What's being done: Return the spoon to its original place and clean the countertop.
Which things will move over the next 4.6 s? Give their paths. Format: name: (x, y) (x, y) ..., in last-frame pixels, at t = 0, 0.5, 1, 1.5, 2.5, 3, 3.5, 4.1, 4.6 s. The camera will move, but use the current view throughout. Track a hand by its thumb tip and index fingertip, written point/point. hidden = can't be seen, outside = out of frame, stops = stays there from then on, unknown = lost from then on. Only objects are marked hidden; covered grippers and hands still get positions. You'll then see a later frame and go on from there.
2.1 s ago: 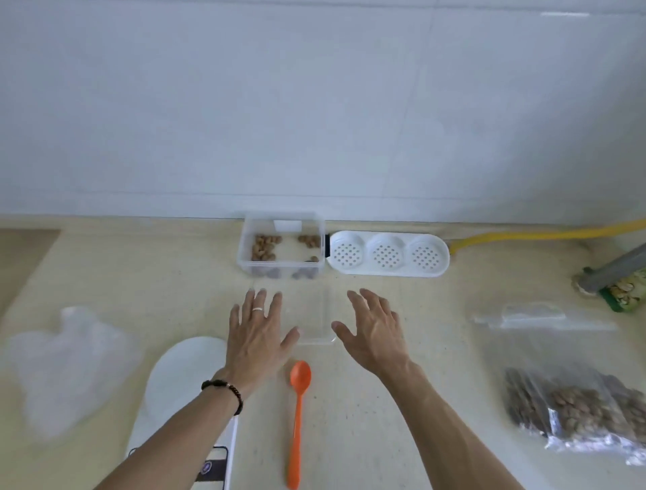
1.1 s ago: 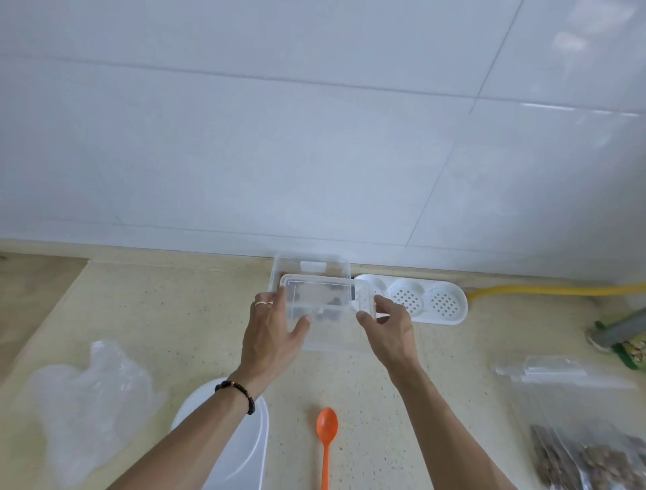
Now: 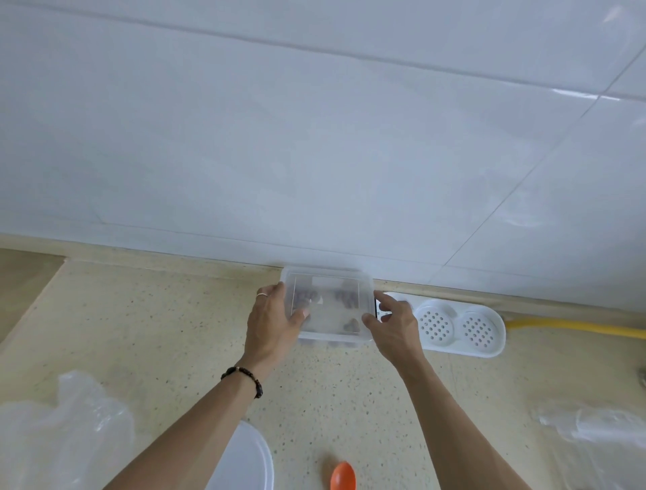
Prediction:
orange plastic spoon: (343, 478) (343, 478) (343, 478) (343, 478) (342, 488) (426, 376) (456, 328) (443, 328) (442, 326)
left hand: (305, 304)/(286, 288) (345, 319)/(333, 279) (343, 317)/(333, 278) (338, 335)/(325, 302) outside (421, 428)/(423, 440) (448, 321)/(440, 328) (432, 314)/(421, 317) (432, 343)/(416, 326)
right hand: (366, 311)/(368, 290) (362, 312)/(382, 308) (366, 309)/(365, 318) (376, 347)/(386, 359) outside (452, 392)/(445, 407) (479, 323)/(473, 334) (462, 326)/(458, 337) (477, 324)/(468, 327)

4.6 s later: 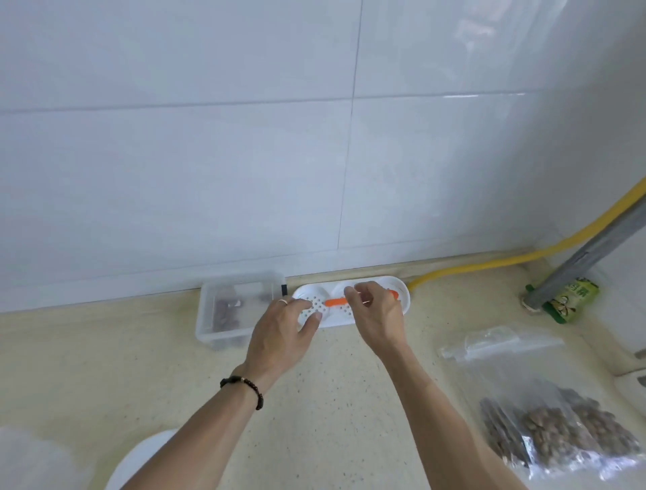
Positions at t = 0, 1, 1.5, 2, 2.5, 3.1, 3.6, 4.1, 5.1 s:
crumpled translucent plastic bag: (35, 463) outside outside hidden hidden hidden hidden hidden hidden
left hand: (317, 309)/(310, 301) outside outside outside unknown
right hand: (349, 285)/(351, 291) outside/(27, 455) outside/(77, 478) unknown

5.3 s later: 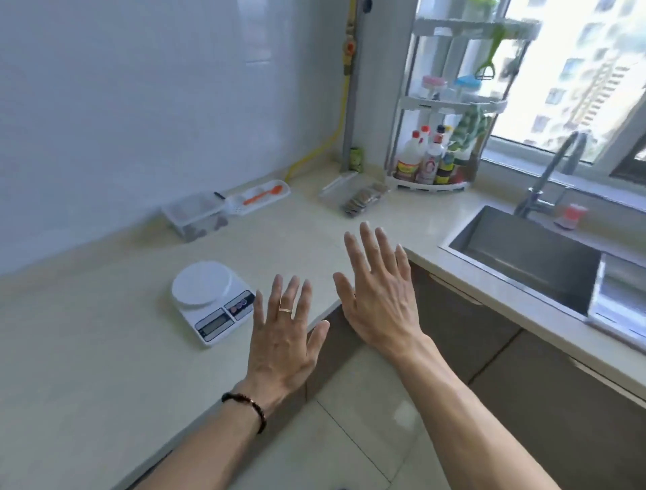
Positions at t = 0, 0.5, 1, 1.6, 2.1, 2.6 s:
white digital kitchen scale: (213, 299) (213, 299) (213, 299) (207, 291) (163, 267) (155, 251)
left hand: (322, 319)/(305, 284) (236, 330)/(209, 324) (221, 333)/(190, 330) (214, 329)/(180, 318) (164, 299)/(135, 290) (156, 278)/(128, 271)
right hand: (340, 273)/(350, 237) (247, 286)/(245, 267) (246, 328)/(236, 313) (236, 318)/(241, 281) (188, 292)/(203, 266) (179, 273)/(193, 249)

